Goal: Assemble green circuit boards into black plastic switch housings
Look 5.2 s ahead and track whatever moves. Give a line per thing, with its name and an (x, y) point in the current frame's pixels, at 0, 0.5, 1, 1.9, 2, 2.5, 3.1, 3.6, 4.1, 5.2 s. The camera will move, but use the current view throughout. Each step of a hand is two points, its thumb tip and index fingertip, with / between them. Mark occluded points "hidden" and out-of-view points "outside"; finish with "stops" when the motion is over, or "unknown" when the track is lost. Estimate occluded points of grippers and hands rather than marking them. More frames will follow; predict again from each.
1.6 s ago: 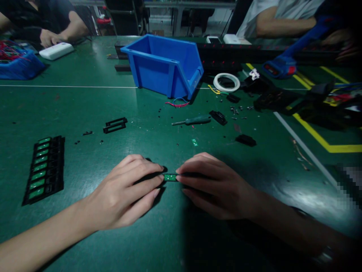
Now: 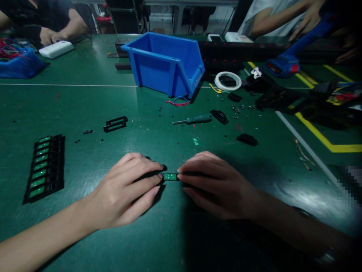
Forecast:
left hand: (154, 189)/(167, 182) (156, 194)/(173, 183) (157, 194)/(176, 184) (156, 194)/(174, 185) (156, 194)/(174, 185) (156, 197)/(174, 189) (156, 199)/(173, 193) stops
right hand: (188, 191)/(179, 182) (188, 197)/(174, 185) (188, 196)/(175, 186) (188, 196)/(173, 187) (188, 194)/(173, 183) (175, 187)/(170, 174) (178, 190)/(170, 181) (178, 187)/(170, 179) (183, 198)/(168, 187) (184, 199)/(169, 187)

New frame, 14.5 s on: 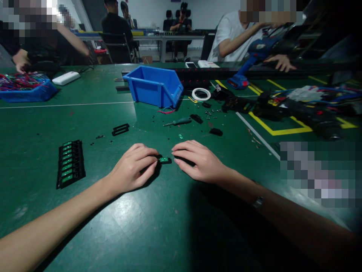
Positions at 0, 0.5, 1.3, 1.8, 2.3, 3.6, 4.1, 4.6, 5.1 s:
left hand: (154, 166)/(160, 164) (156, 167)/(159, 157) stops
right hand: (177, 162)/(171, 157) (354, 210)/(349, 196) (337, 217)/(336, 193) (328, 206)/(331, 183) (332, 199)/(343, 180) (316, 190)/(327, 173) (314, 190)/(324, 173) (341, 199)/(343, 186) (342, 213)/(337, 195)

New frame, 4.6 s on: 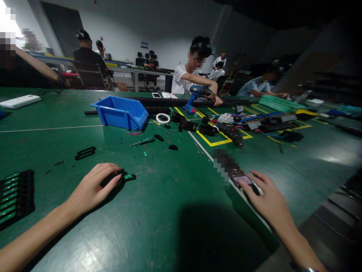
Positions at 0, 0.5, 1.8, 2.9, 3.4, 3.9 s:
right hand: (242, 183)/(244, 175) (244, 193)/(242, 182) (248, 191)/(246, 183) (237, 185)/(237, 175) (239, 183)/(240, 173) (240, 182)/(241, 174)

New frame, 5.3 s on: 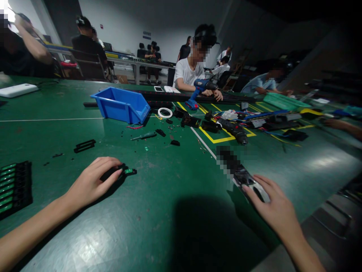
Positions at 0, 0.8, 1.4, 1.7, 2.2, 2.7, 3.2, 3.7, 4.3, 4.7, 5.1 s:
left hand: (120, 175)/(123, 167) (120, 176)/(123, 168) (119, 176)/(123, 169) (116, 181)/(126, 174) stops
right hand: (246, 186)/(248, 176) (245, 184)/(253, 172) (157, 181)/(149, 170) (136, 184)/(129, 165) (136, 186)/(130, 169) (136, 186)/(130, 168) (135, 186)/(129, 169) (135, 186)/(129, 169) (135, 186)/(128, 169) (135, 185)/(129, 169) (137, 184)/(130, 169)

